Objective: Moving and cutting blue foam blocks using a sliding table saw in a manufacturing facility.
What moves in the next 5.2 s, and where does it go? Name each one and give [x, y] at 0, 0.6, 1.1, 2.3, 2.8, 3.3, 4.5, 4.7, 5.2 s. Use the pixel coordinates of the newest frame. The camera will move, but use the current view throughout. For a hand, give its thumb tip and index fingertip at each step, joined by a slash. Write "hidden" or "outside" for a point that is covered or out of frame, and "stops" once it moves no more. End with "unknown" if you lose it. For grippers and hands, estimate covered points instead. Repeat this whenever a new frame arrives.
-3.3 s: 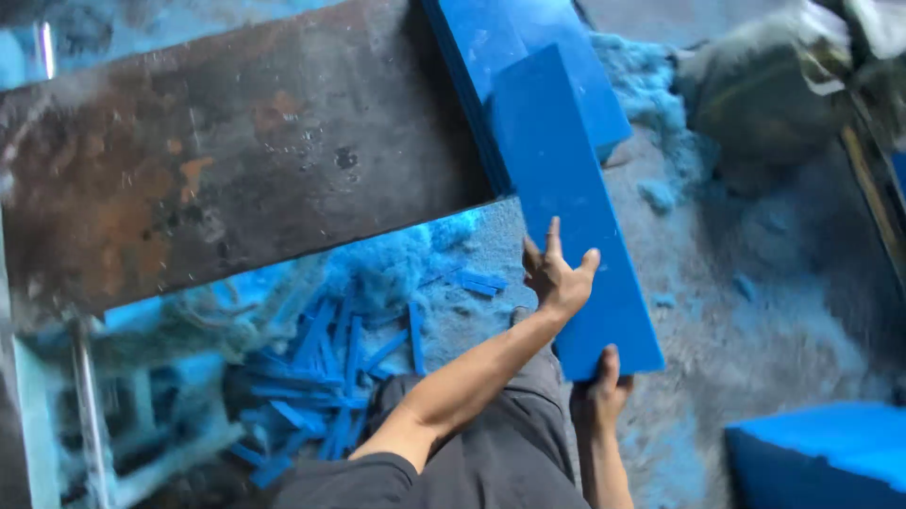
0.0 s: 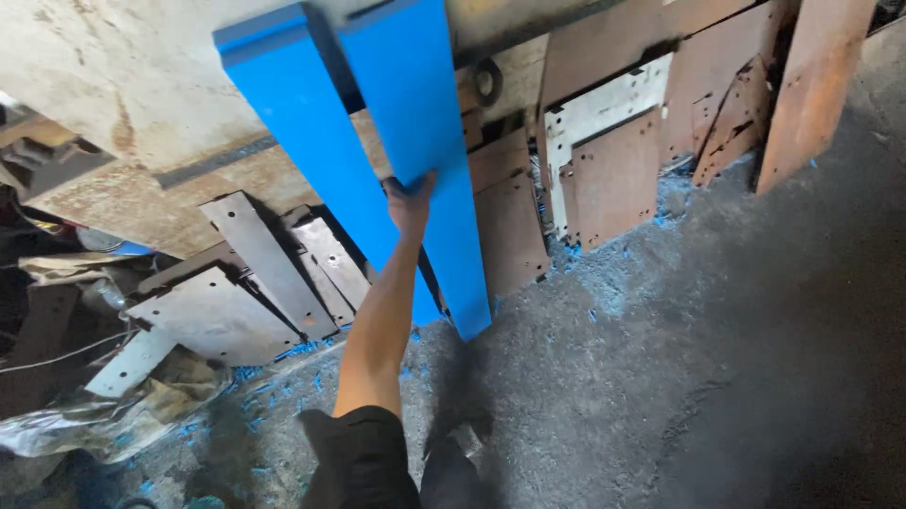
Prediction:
long blue foam plank: [422, 170] [583, 296] [573, 445] outside outside outside outside stops
left hand: [432, 172]/[393, 173] [568, 346]/[570, 334] [526, 406]/[534, 365] outside outside outside outside outside outside
right hand: outside/[696, 475] [738, 449]/[776, 409] outside unknown

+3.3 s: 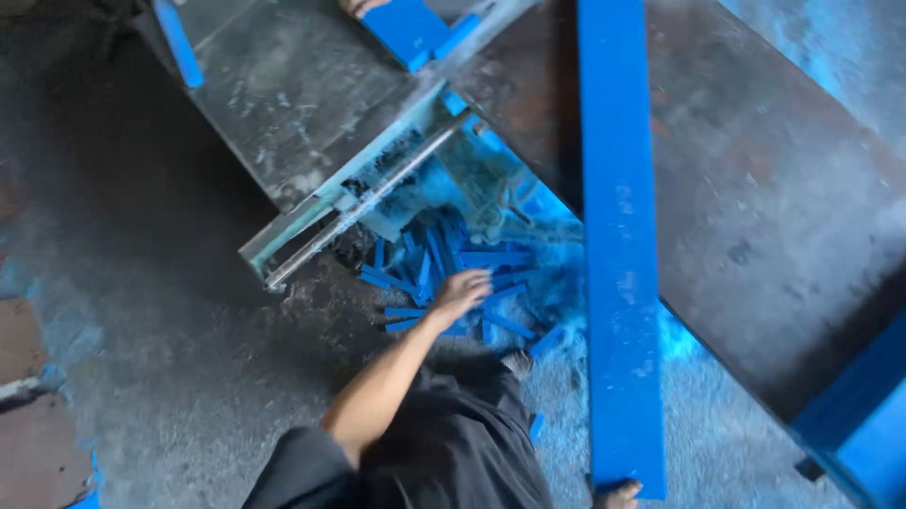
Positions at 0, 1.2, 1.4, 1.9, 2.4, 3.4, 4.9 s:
long blue foam plank: [620, 233] [704, 172] stops
short blue foam board: [403, 28] [403, 28] [403, 28] outside outside [378, 183] outside
narrow blue push stick: [178, 42] outside outside [516, 35] [492, 105] [504, 306] outside
left hand: [488, 287]/[490, 273] [255, 38]/[222, 38] [215, 45]/[206, 52] [394, 83]/[388, 67] [335, 96]/[325, 90] [302, 236]/[321, 226] outside/[864, 443]

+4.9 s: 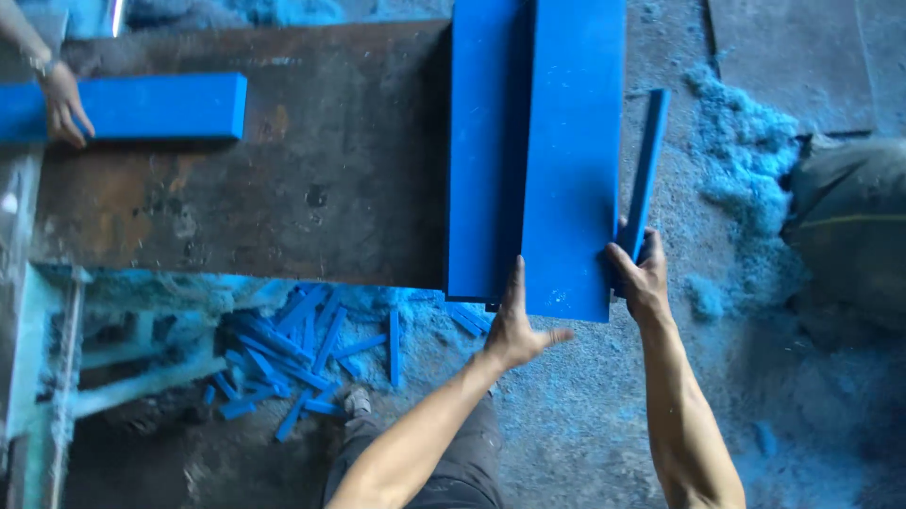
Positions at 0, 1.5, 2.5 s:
short blue foam board: [573, 156] [592, 97] [483, 157]
narrow blue push stick: [647, 177] [679, 143] [578, 307]
left hand: [575, 323]/[518, 255] [586, 271]/[570, 224] outside
right hand: [613, 244]/[625, 233] [651, 221]/[668, 195] [538, 355]/[556, 343]

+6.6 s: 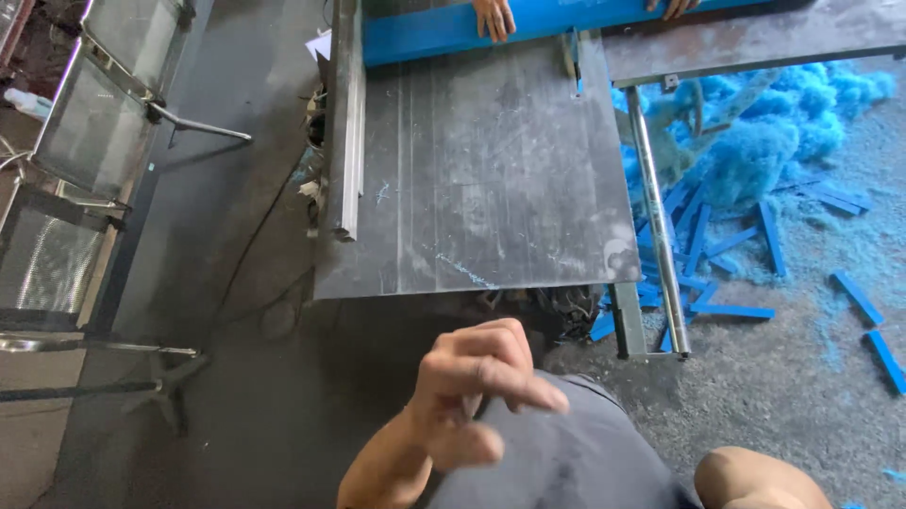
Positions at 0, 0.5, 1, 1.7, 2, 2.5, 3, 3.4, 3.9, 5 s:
narrow blue push stick: hidden hidden [830, 379] [789, 405] [749, 351] [662, 339] [667, 257] [663, 258] [662, 264] [658, 238]
left hand: [498, 443]/[549, 388] [750, 463]/[855, 444] outside [574, 291]/[570, 283] [531, 245]/[528, 239] [483, 183]/[482, 180] [486, 118]/[471, 80] [489, 114]/[480, 60] [488, 118]/[485, 64] [488, 121]/[490, 70]

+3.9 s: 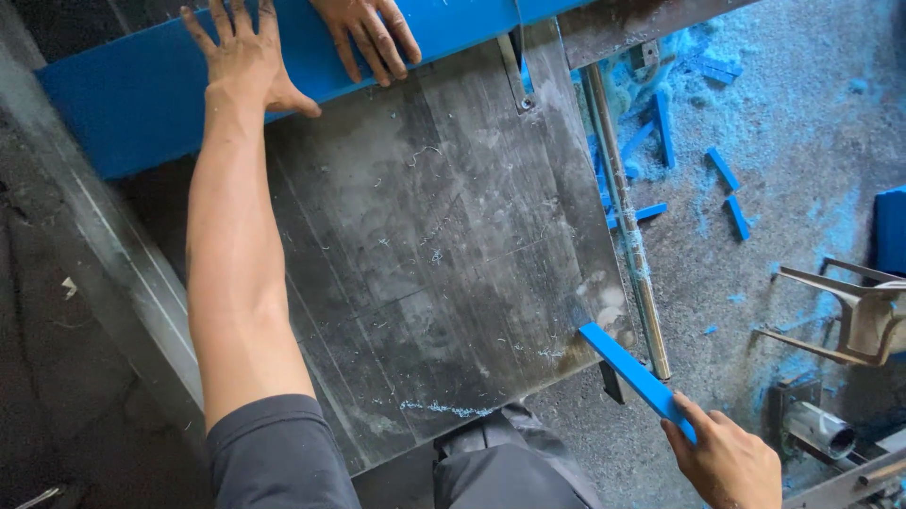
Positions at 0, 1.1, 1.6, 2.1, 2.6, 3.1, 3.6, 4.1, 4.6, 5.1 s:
narrow blue push stick: [637, 379] [642, 373] [631, 354] [641, 345] [603, 370] [545, 346] [566, 352] [617, 427] [636, 454] [760, 436]
short blue foam board: hidden hidden hidden hidden hidden hidden [341, 148] [361, 227] [478, 338] [680, 400]
left hand: [313, 110]/outside [312, 108]/outside [321, 164]/[279, 112] [207, 332]/[125, 341] [186, 325]/[169, 332] [182, 335]/[153, 346] [273, 321]/[200, 301] [326, 297]/[325, 186] [452, 389]/[451, 320] [669, 443]/[618, 387]
right hand: [667, 429]/[680, 396] [668, 418]/[684, 391] [660, 394]/[674, 368] [672, 383]/[684, 357] [622, 416]/[639, 387] [550, 408]/[564, 398] [569, 416]/[578, 401] [610, 490]/[624, 481] outside/[649, 498] [745, 478]/[749, 479]

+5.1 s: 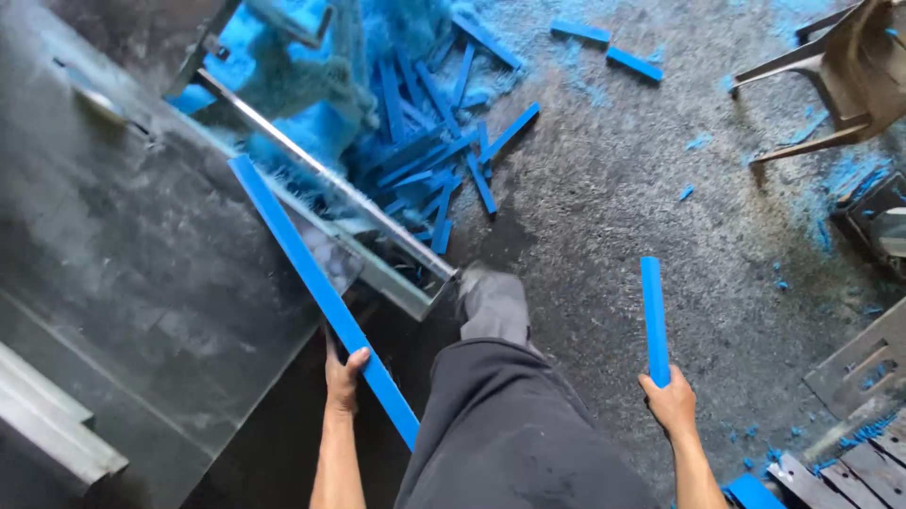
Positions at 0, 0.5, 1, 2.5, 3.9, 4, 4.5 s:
narrow blue push stick: [655, 322] [691, 194] [722, 35] outside [334, 288] [337, 292] [334, 280]
short blue foam board: [328, 304] [428, 124] outside outside hidden hidden hidden
left hand: [369, 351]/[334, 312] [412, 153]/[419, 144] outside outside [574, 320]/[573, 324] [572, 337]/[571, 341] [542, 367]/[534, 355]
right hand: [640, 376]/[656, 377] [684, 241]/[702, 238] [700, 74]/[718, 85] outside [381, 262]/[374, 248] [378, 270]/[371, 253] [375, 281]/[360, 260]

